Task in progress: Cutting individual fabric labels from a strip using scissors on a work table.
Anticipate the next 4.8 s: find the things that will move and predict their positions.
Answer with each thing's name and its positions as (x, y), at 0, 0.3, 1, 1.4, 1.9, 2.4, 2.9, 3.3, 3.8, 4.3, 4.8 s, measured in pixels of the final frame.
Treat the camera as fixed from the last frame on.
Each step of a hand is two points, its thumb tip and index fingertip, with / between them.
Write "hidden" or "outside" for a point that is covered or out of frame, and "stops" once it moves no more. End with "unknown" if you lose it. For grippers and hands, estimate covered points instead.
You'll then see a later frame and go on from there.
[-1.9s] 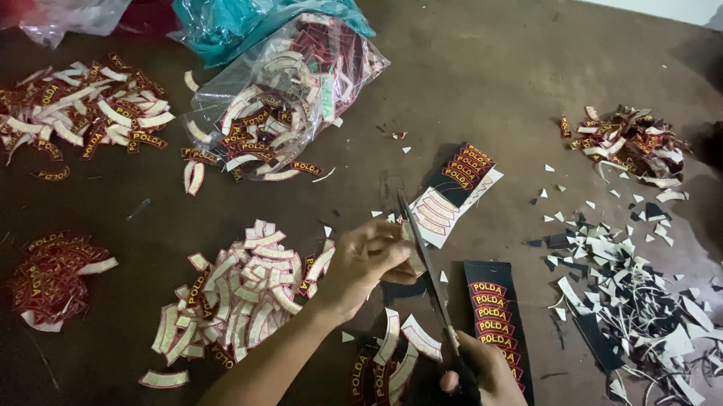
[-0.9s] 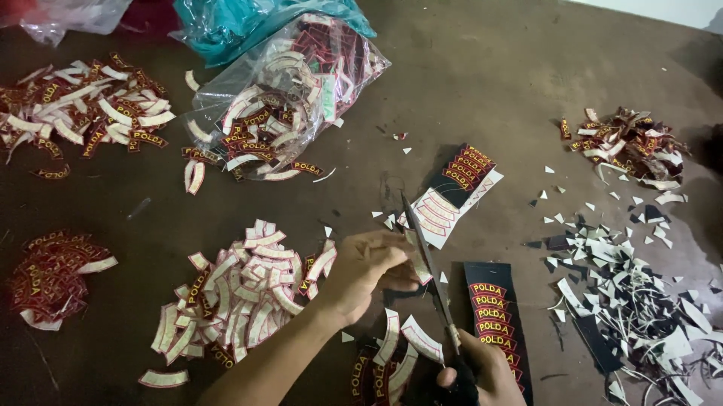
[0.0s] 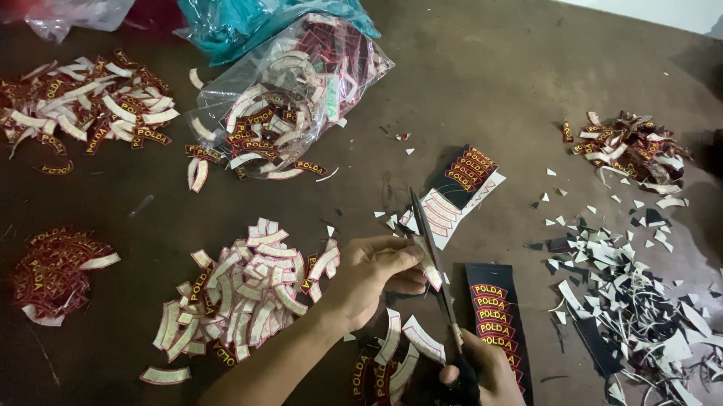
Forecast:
large black-handled scissors: (450, 314) (450, 313) (480, 284) (478, 290) outside outside outside outside outside outside outside
curved white-backed POLDA label: (427, 265) (429, 267) (389, 279) (308, 327) (289, 342) stops
curved white-backed POLDA label: (391, 336) (391, 336) (391, 336) (391, 336) (375, 329) outside outside outside outside outside outside
left hand: (417, 255)/(425, 254) (419, 257)/(427, 255) (376, 287)/(381, 266) (309, 335)/(314, 312) (386, 324)/(369, 314) outside outside outside outside outside outside
right hand: (438, 356)/(446, 366) (436, 355)/(428, 334) (468, 327)/(459, 319) (451, 334)/(472, 343) outside outside outside outside outside outside outside

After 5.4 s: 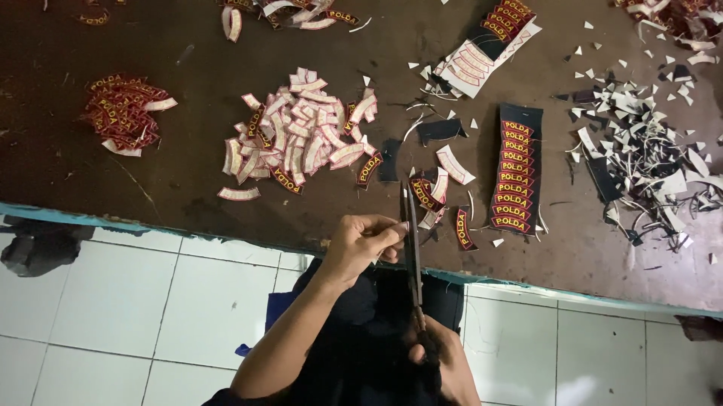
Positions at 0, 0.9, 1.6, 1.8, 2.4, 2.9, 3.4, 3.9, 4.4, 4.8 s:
large black-handled scissors: (416, 291) (418, 291) (435, 290) (421, 295) (416, 289) (416, 289) (421, 285) (420, 293) stops
curved white-backed POLDA label: (396, 231) (390, 243) (386, 213) (385, 214) (387, 223) (386, 223) (382, 225) (398, 247) (398, 252) (396, 256)
left hand: (403, 232)/(407, 232) (403, 232)/(409, 230) (382, 215)/(379, 203) (388, 221)/(379, 207) (394, 232)/(390, 221) (393, 232)/(390, 224) (396, 230)/(395, 219) (394, 234)/(397, 228) (396, 239)/(402, 234) (396, 240)/(404, 236)
right hand: (411, 341)/(415, 349) (407, 335)/(414, 349) (422, 336)/(423, 343) (422, 342)/(412, 349) (417, 347)/(410, 349) (412, 343)/(411, 349) (408, 331)/(416, 348) (417, 349)/(416, 349) (415, 346)/(431, 355) (421, 350)/(421, 351)

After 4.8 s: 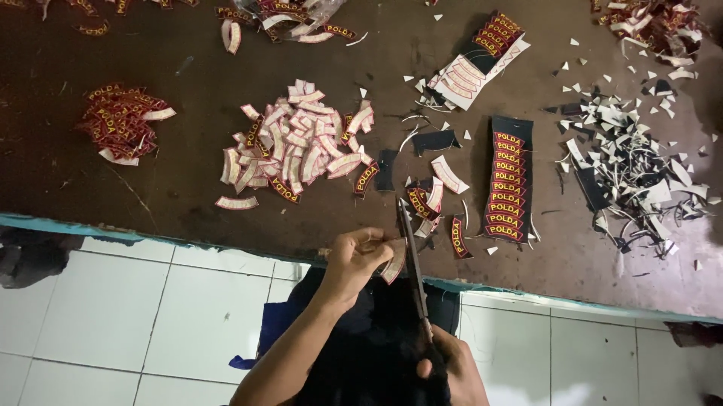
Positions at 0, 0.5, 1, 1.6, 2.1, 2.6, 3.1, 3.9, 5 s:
large black-handled scissors: (421, 302) (420, 301) (434, 290) (432, 295) (427, 301) (420, 304) (420, 303) (420, 298) (425, 297)
curved white-backed POLDA label: (394, 263) (395, 262) (390, 238) (395, 210) (395, 212) (400, 222) (403, 224) (405, 221) (408, 238)
left hand: (394, 248)/(401, 243) (395, 248)/(400, 246) (384, 228)/(385, 219) (388, 225)/(392, 215) (398, 235)/(401, 227) (396, 239)/(398, 234) (396, 243)/(401, 233) (397, 243)/(403, 234) (402, 243)/(408, 240)
right hand: (419, 357)/(418, 358) (414, 352)/(423, 360) (421, 332)/(427, 351) (416, 338)/(425, 348) (434, 359)/(423, 362) (427, 356)/(420, 363) (430, 359)/(424, 359) (417, 349)/(422, 356) (421, 347)/(420, 353)

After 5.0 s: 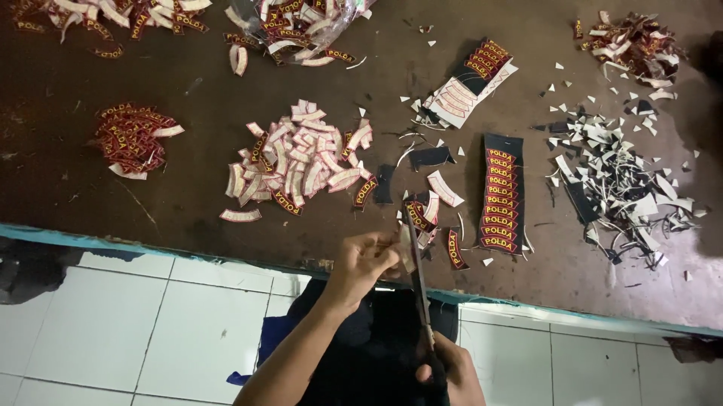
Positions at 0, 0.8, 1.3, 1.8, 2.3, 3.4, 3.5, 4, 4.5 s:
large black-handled scissors: (423, 307) (425, 303) (429, 304) (428, 299) (426, 299) (454, 297) (460, 301) (438, 298) (434, 300)
curved white-backed POLDA label: (406, 248) (412, 257) (416, 265) (417, 260) (414, 259) (331, 198) (322, 192) stops
curved white-backed POLDA label: (365, 192) (365, 192) (365, 192) (365, 192) (365, 192) (365, 192) (365, 192) (382, 188) (416, 211)
left hand: (399, 253)/(406, 250) (408, 256)/(416, 248) (412, 257)/(418, 253) (413, 250)/(420, 250) (408, 252)/(412, 249) (331, 194)/(328, 182) (319, 177)/(316, 163) (388, 193)/(385, 188) (399, 219)/(406, 209)
right hand: (419, 355)/(418, 364) (408, 352)/(424, 361) (415, 352)/(424, 360) (407, 341)/(425, 352) (431, 354)/(426, 352) (436, 332)/(432, 336) (439, 332)/(429, 338) (417, 340)/(423, 350) (425, 349)/(418, 344)

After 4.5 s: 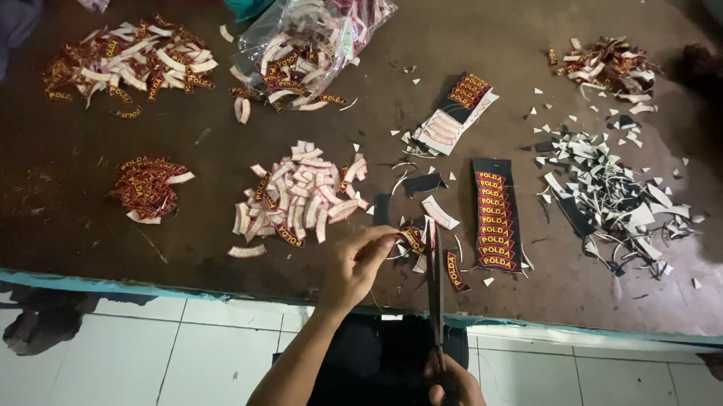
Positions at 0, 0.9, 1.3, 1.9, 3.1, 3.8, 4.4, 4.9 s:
large black-handled scissors: (437, 325) (428, 331) (425, 328) (425, 327) (432, 328) (418, 327) (417, 322) (422, 318)
curved white-backed POLDA label: (404, 237) (397, 275) (394, 276) (396, 275) (368, 244) (371, 251) (376, 254) (381, 256)
left hand: (390, 245)/(397, 235) (403, 272)/(407, 270) (403, 274)/(406, 279) (403, 273)/(405, 279) (363, 241)/(366, 232) (383, 262)/(373, 250) (387, 270)/(368, 263) (393, 267)/(379, 256)
right hand: (431, 376)/(425, 371) (433, 388)/(424, 389) (430, 386)/(427, 391) (429, 384)/(430, 388) (434, 375)/(423, 380) (415, 373)/(410, 366) (418, 374)/(417, 380) (413, 373)/(427, 385)

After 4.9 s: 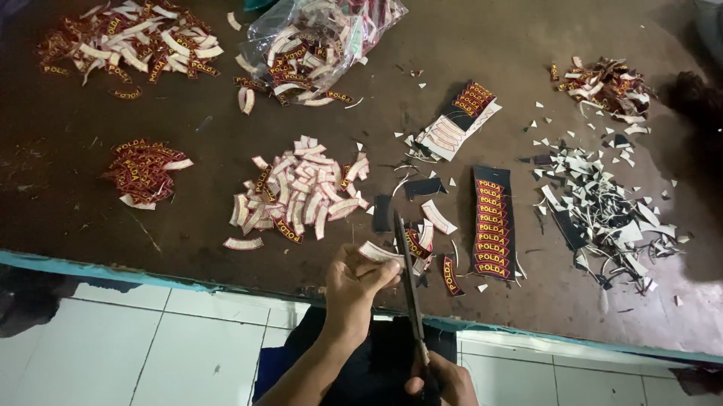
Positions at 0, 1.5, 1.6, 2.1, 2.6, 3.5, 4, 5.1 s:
large black-handled scissors: (416, 318) (408, 340) (408, 341) (407, 335) (406, 335) (407, 335) (409, 332) (415, 333)
curved white-backed POLDA label: (382, 254) (386, 260) (386, 262) (387, 263) (385, 263) (388, 263) (391, 261) (399, 267)
left hand: (394, 265)/(379, 253) (375, 276)/(356, 237) (380, 275)/(358, 237) (379, 279)/(360, 238) (375, 279)/(357, 240) (379, 278)/(361, 241) (382, 278)/(358, 234) (394, 275)/(396, 262)
right hand: (405, 372)/(417, 384) (422, 398)/(406, 405) (425, 397)/(409, 404) (426, 396)/(403, 402) (420, 395)/(408, 401) (421, 394)/(408, 399) (413, 391)/(409, 395) (406, 380)/(410, 387)

